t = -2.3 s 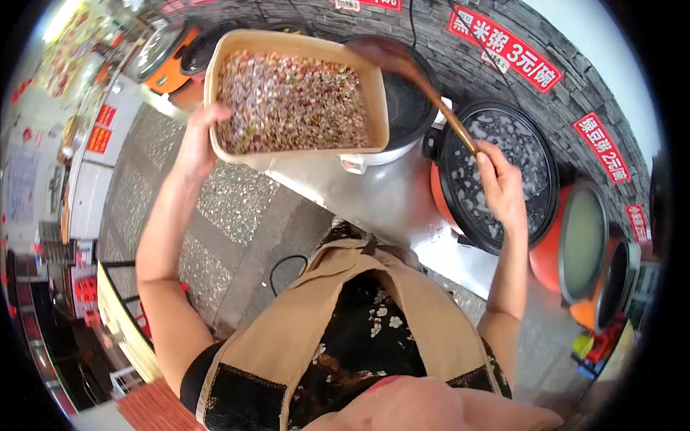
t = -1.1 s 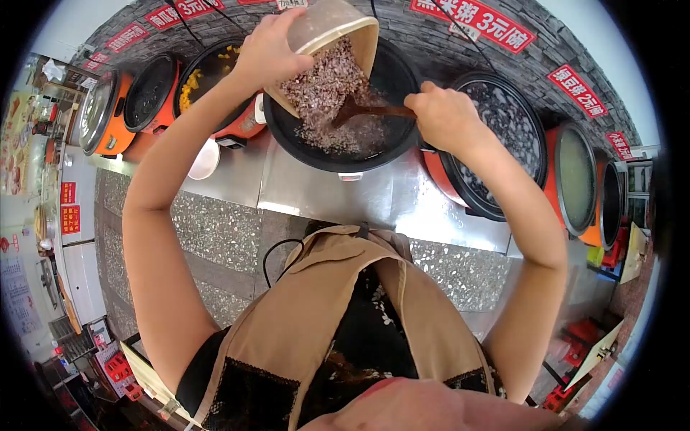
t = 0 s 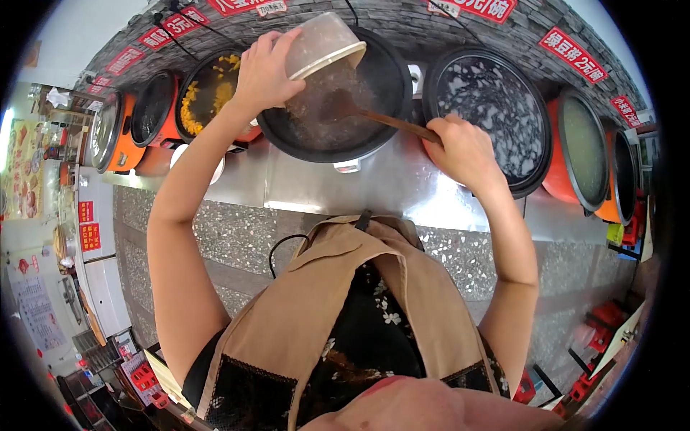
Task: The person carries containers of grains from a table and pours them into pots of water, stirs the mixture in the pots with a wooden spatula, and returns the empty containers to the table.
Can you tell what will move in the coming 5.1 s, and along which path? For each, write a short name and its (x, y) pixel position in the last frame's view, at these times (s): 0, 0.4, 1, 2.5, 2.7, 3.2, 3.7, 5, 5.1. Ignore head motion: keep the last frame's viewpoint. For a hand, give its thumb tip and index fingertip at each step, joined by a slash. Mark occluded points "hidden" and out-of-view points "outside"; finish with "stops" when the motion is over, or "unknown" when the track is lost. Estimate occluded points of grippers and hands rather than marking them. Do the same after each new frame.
beige rectangular plastic tub: (321, 54) (299, 33) (292, 62) (296, 66) (273, 73) (259, 85) (259, 67) (270, 81) (277, 92)
long wooden spatula: (386, 119) (397, 110) (463, 91) (466, 52) (467, 50) (450, 59) (458, 71) (456, 80) (459, 82)
left hand: (297, 78)/(299, 31) (273, 61)/(276, 7) (258, 74)/(248, 24) (228, 115)/(240, 107) (204, 113)/(217, 106) (193, 112)/(200, 108) (223, 83)/(190, 54) (218, 80)/(218, 81) (213, 93)/(229, 96)
right hand: (437, 138)/(437, 135) (455, 144)/(459, 137) (501, 160)/(504, 148) (500, 139)/(501, 129) (500, 141)/(501, 130) (486, 145)/(485, 133) (487, 158)/(487, 147) (481, 170)/(482, 159) (482, 171)/(483, 161)

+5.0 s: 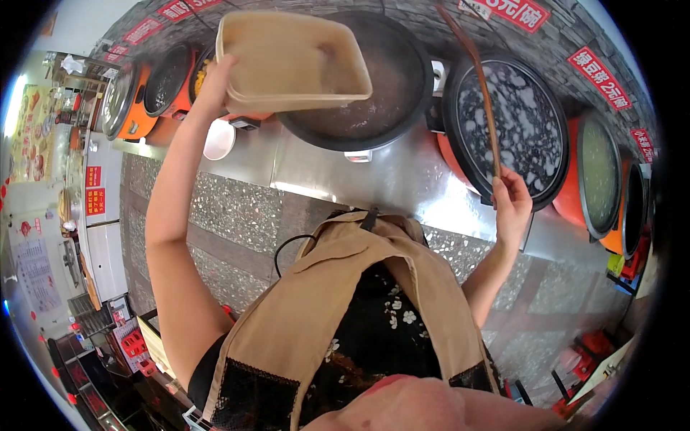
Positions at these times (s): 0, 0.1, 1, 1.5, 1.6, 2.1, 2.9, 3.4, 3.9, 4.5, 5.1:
beige rectangular plastic tub: (291, 62) (298, 75) (292, 52) (267, 44) (270, 43) (282, 53) (264, 15) (237, 30) (235, 33) (223, 32) (233, 25)
long wooden spatula: (483, 86) (485, 88) (480, 69) (465, 76) (458, 86) (398, 109) (349, 109) (367, 92) (395, 110) (355, 131) (363, 70)
left hand: (237, 57)/(236, 58) (231, 70)/(246, 74) (220, 84)/(230, 82) (207, 59)/(192, 41) (217, 53)/(191, 34) (257, 71)/(233, 15) (249, 44)/outside (229, 56)/(186, 4) (231, 50)/(194, 3) (224, 48)/(183, 5) (228, 44)/(191, 2)
right hand: (496, 180)/(499, 170) (498, 182)/(500, 171) (502, 162)/(502, 152) (497, 183)/(498, 156) (508, 177)/(508, 152) (451, 127)/(441, 119) (371, 127)/(373, 120) (382, 83)/(386, 83) (413, 122)/(421, 116) (367, 131)/(364, 141) (379, 80)/(378, 71)

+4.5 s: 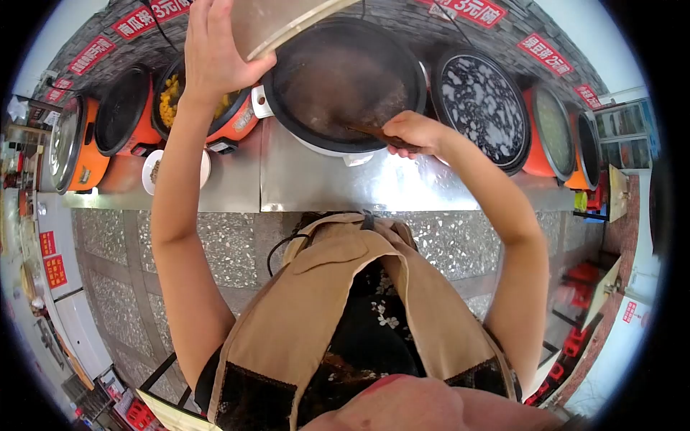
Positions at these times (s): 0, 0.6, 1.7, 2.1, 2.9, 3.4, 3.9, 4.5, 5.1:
beige rectangular plastic tub: (282, 19) (298, 9) (288, 21) (396, 68) (564, 239) (543, 351) (538, 363) (523, 387) (503, 405)
long wooden spatula: (377, 134) (361, 75) (378, 134) (380, 134) (481, 356) (453, 427) (472, 426) (471, 421) (481, 420)
left hand: (267, 42)/outside (269, 39)/outside (259, 57)/outside (283, 70)/(262, 5) (549, 191)/(558, 162) (547, 326)/(544, 314) (538, 340)/(533, 335) (518, 367)/(517, 363) (496, 390)/(492, 381)
right hand: (389, 132)/(388, 142) (379, 83)/(374, 75) (390, 134)/(385, 144) (390, 162)/(388, 170) (454, 363)/(453, 362) (446, 417)/(440, 415) (478, 414)/(470, 414) (476, 409)/(472, 411) (483, 409)/(479, 411)

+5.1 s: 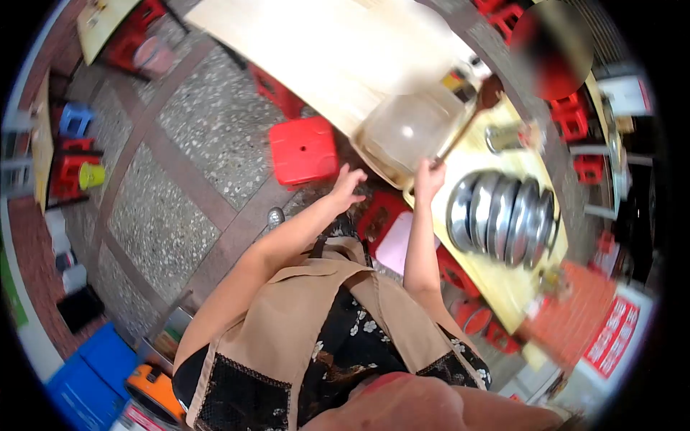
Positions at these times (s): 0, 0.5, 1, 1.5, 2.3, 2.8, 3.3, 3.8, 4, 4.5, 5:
long wooden spatula: (460, 131) (223, 19) (124, 40) (26, 122) (27, 121) (28, 117) (22, 134) (29, 134) (30, 140) (26, 112) (32, 113)
empty clear plastic tub: (412, 128) (355, 164) stops
clear plastic lid with stickers: hidden hidden (36, 120) (36, 120) (36, 120) (36, 120) (30, 139) (35, 137) (37, 139) (48, 152) (47, 151)
clear plastic lid with stickers: hidden hidden (36, 143) (36, 143) (36, 143) (36, 143) (36, 143) (36, 136) (38, 138) (51, 150) (50, 150)
left hand: (364, 177)/(348, 165) (158, 224)/(158, 217) (69, 180)/(71, 173) (57, 197)/(59, 198) (34, 127)/(37, 131) (35, 121)/(37, 128) (30, 140)/(33, 151) (33, 142)/(30, 151) (36, 144)/(34, 155) (44, 156)/(49, 159) (43, 147)/(47, 149)
right hand: (426, 159)/(433, 160) (216, 84)/(234, 81) (124, 51)/(123, 61) (30, 129)/(32, 129) (31, 116)/(33, 112) (31, 113)/(33, 109) (24, 131)/(26, 129) (31, 132)/(34, 127) (32, 137)/(34, 132) (31, 108)/(31, 105) (36, 107)/(37, 107)

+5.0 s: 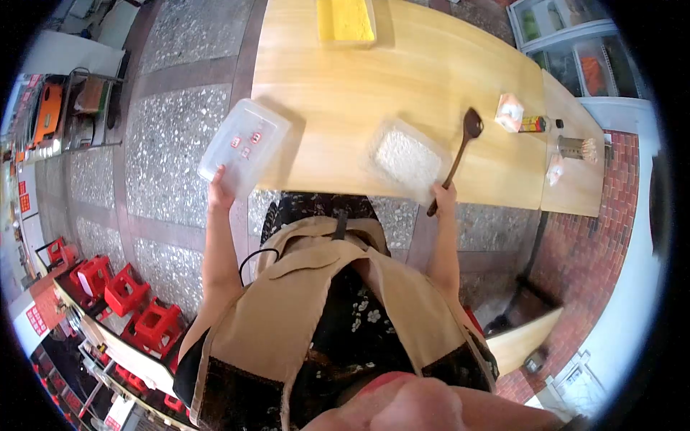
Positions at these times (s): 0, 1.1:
long wooden spatula: (456, 162) (118, 188)
clear plastic lid with stickers: (244, 147) (136, 281)
clear plastic lid with stickers: (246, 149) (138, 276)
clear tub of white grains: (409, 158) (124, 209)
left hand: (222, 168)/(225, 161) (142, 299)/(143, 290)
right hand: (434, 184)/(437, 182) (134, 205)/(136, 202)

